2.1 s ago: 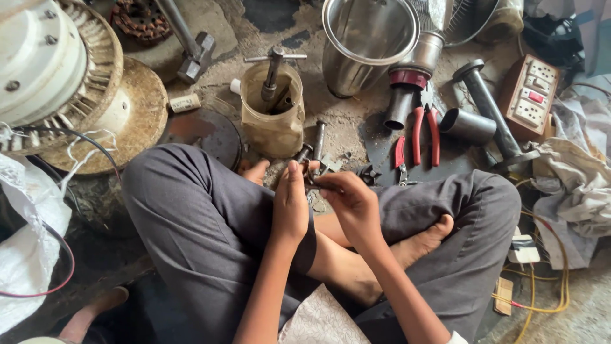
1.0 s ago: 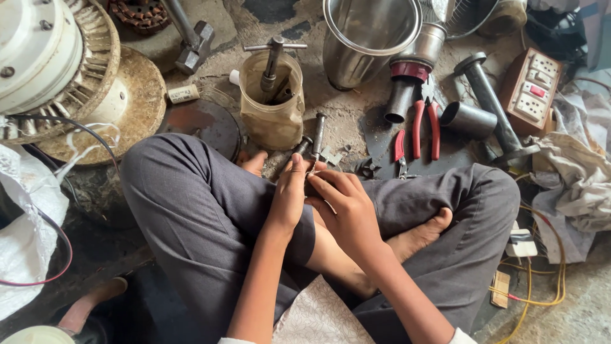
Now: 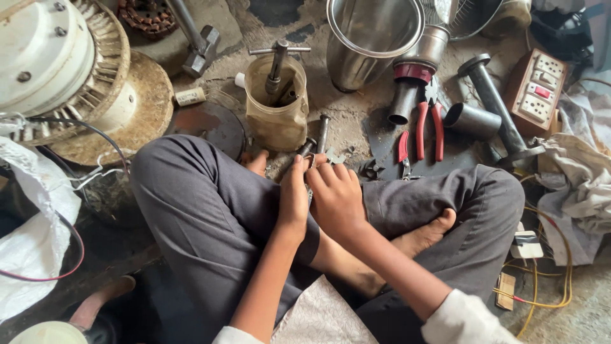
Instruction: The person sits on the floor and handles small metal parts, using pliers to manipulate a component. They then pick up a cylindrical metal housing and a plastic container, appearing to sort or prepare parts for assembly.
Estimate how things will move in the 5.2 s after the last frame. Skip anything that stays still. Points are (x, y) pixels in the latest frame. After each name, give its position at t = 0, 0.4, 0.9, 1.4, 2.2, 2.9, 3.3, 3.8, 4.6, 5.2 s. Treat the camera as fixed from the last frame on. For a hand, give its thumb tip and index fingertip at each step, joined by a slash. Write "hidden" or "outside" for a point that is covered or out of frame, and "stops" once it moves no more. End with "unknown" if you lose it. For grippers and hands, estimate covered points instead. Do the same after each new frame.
small metal mixer blade with shaft: (309, 164) (327, 173) (345, 180) hidden hidden hidden (386, 202) (326, 178) (361, 182) (347, 213)
left hand: (298, 157)/(325, 156) (312, 163)/(332, 155) (338, 167)/(341, 151) (371, 203)/(386, 160) (420, 186)/(416, 141) (367, 151)/(370, 124) (418, 203)/(387, 169) (298, 153)/(331, 157) (356, 184)/(361, 166) (341, 197)/(346, 179)
right hand: (318, 188)/(311, 174) (329, 190)/(326, 182) (364, 192)/(362, 187) (363, 196)/(355, 186) (391, 201)/(381, 197) (461, 179)/(443, 161) (404, 210)/(396, 198) (523, 219)/(532, 212) (361, 215)/(361, 205) (366, 226)/(365, 231)

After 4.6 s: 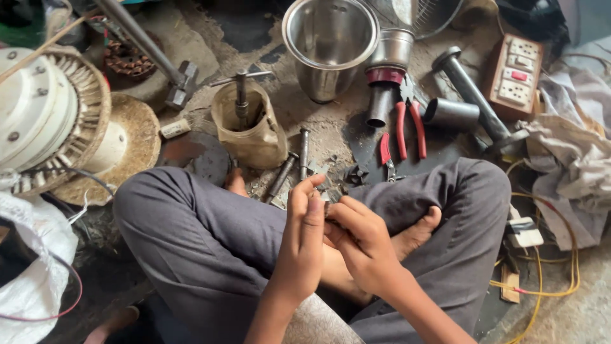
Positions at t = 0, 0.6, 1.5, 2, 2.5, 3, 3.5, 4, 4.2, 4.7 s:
small metal mixer blade with shaft: (322, 199) (318, 229) (302, 226) (311, 228) (321, 232) (280, 209) (296, 208) (323, 206) stops
left hand: (313, 202)/(322, 182) (305, 215)/(309, 197) (312, 237)/(307, 219) (329, 241)/(316, 206) (336, 246)/(322, 205) (286, 213)/(282, 195) (303, 216)/(303, 206) (327, 218)/(326, 200) stops
right hand: (326, 231)/(325, 221) (341, 240)/(342, 244) (313, 240)/(314, 229) (328, 238)/(328, 222) (332, 238)/(332, 218) (573, 232)/(575, 227) (527, 240)/(542, 235) (336, 218)/(337, 205) (336, 222)/(334, 205) (332, 224)/(329, 206)

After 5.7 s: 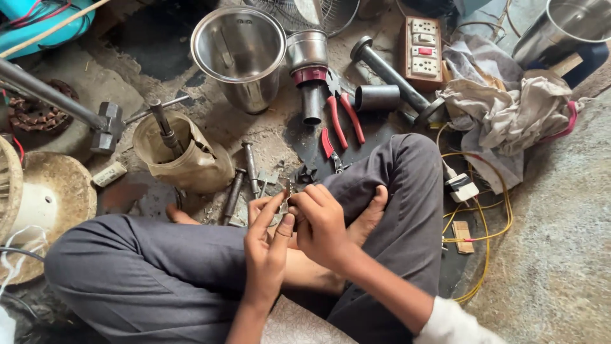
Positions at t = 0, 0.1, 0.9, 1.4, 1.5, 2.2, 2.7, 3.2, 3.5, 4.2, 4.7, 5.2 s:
small metal mixer blade with shaft: (287, 198) (294, 207) (299, 217) (267, 204) (279, 211) (263, 224) (268, 215) (291, 162) (358, 137) (411, 130) stops
small steel mixer jar with maroon base: (308, 56) (308, 56) (308, 56) (308, 56) (308, 56) (308, 56) (315, 62) (314, 54) (344, 45) (480, 30) (367, 70) (351, 79)
short narrow steel pipe: (312, 103) (312, 103) (312, 103) (312, 103) (312, 103) (312, 103) (312, 103) (312, 103) (312, 103) (331, 98) (373, 81) (343, 92)
left hand: (291, 219)/(288, 196) (296, 220)/(293, 194) (305, 235)/(300, 198) (261, 219)/(272, 178) (265, 220)/(279, 178) (263, 228)/(249, 212) (283, 217)/(267, 203) (302, 163)/(288, 151) (362, 137)/(361, 125) (339, 113)/(318, 96) (374, 103)/(355, 75) (351, 109)/(326, 89)
right hand: (300, 214)/(295, 203) (299, 211)/(297, 204) (305, 216)/(296, 220) (330, 203)/(322, 193) (317, 215)/(314, 194) (297, 212)/(284, 202) (312, 68)/(329, 36) (297, 61)/(340, 32) (343, 38)/(368, 31) (511, 45)/(475, 34) (406, 73)/(366, 73) (381, 78)/(352, 80)

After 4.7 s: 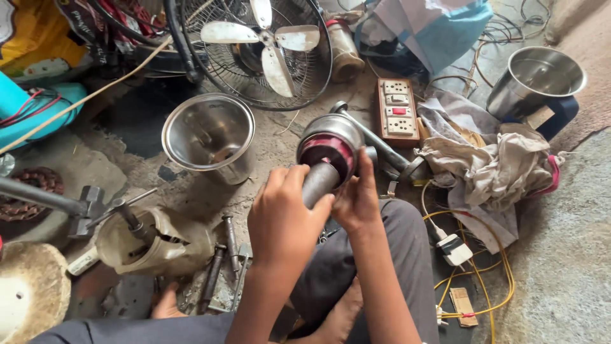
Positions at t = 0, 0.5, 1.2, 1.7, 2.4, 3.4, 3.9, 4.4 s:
small steel mixer jar with maroon base: (329, 145) (311, 156) (294, 152) (287, 157) (273, 182) (278, 179) stops
short narrow steel pipe: (319, 184) (292, 192) (265, 184) (266, 190) hidden hidden hidden hidden
clear plastic parts jar: (344, 52) (344, 52) (344, 52) (344, 52) (344, 52) (347, 43) (347, 79) (355, 93)
round red plastic lid: (333, 23) (333, 23) hidden hidden hidden (335, 40) (353, 64) (361, 73)
left hand: (329, 197)/(305, 169) (308, 199)/(280, 181) (293, 188)/(267, 166) (291, 191)/(267, 177) (291, 208)/(279, 188) unknown
right hand: (367, 149)/(327, 151) (340, 159)/(314, 158) (289, 175)/(327, 143) (281, 193)/(314, 150) (280, 225)/(306, 160) (324, 57)/(338, 41) (342, 86)/(367, 60) (343, 99)/(371, 58)

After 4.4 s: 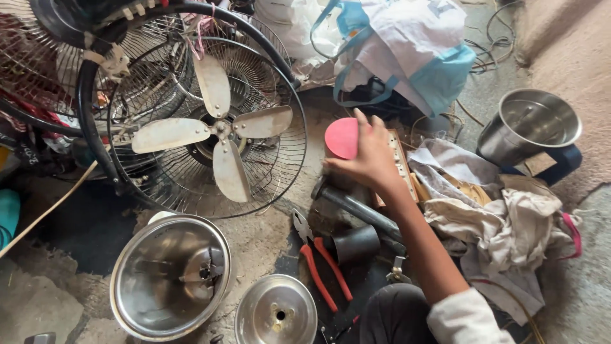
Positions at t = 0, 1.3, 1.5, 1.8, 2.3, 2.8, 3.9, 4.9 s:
clear plastic parts jar: (344, 170) outside outside outside outside outside outside outside
round red plastic lid: (345, 138) outside outside outside outside stops
left hand: (289, 330)/(266, 314) outside outside outside outside outside outside outside
right hand: (329, 163)/(352, 114) outside outside outside outside outside outside outside

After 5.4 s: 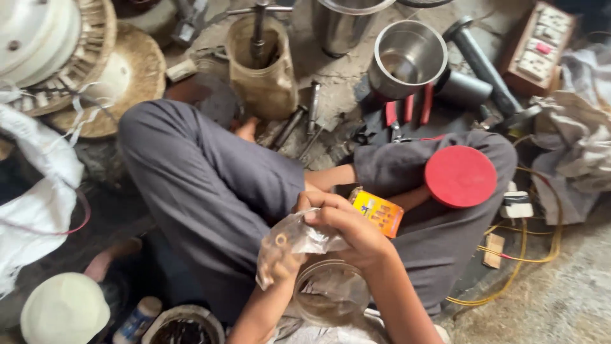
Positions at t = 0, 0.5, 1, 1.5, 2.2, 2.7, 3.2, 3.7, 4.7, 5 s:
clear plastic bag of bushings: (291, 246) (304, 209) (297, 182) (297, 189) (295, 196) (302, 196) (296, 205) (292, 197) (299, 195) (325, 192)
left hand: (301, 248)/(301, 233) (282, 208)/(300, 188) (262, 188)/(269, 171) (272, 203)/(273, 175) (277, 201)/(274, 192) (278, 195)/(283, 189) (277, 206)/(279, 201) (278, 205)/(277, 203) (280, 199)/(286, 186) (304, 198)/(309, 171)
right hand: (313, 214)/(314, 220) (321, 216)/(313, 200) (342, 174)/(336, 164) (343, 179)/(321, 174) (340, 188)/(309, 183) (355, 186)/(322, 192) (322, 210)/(306, 199) (295, 210)/(289, 195) (410, 131)/(413, 84) (349, 199)/(341, 181)

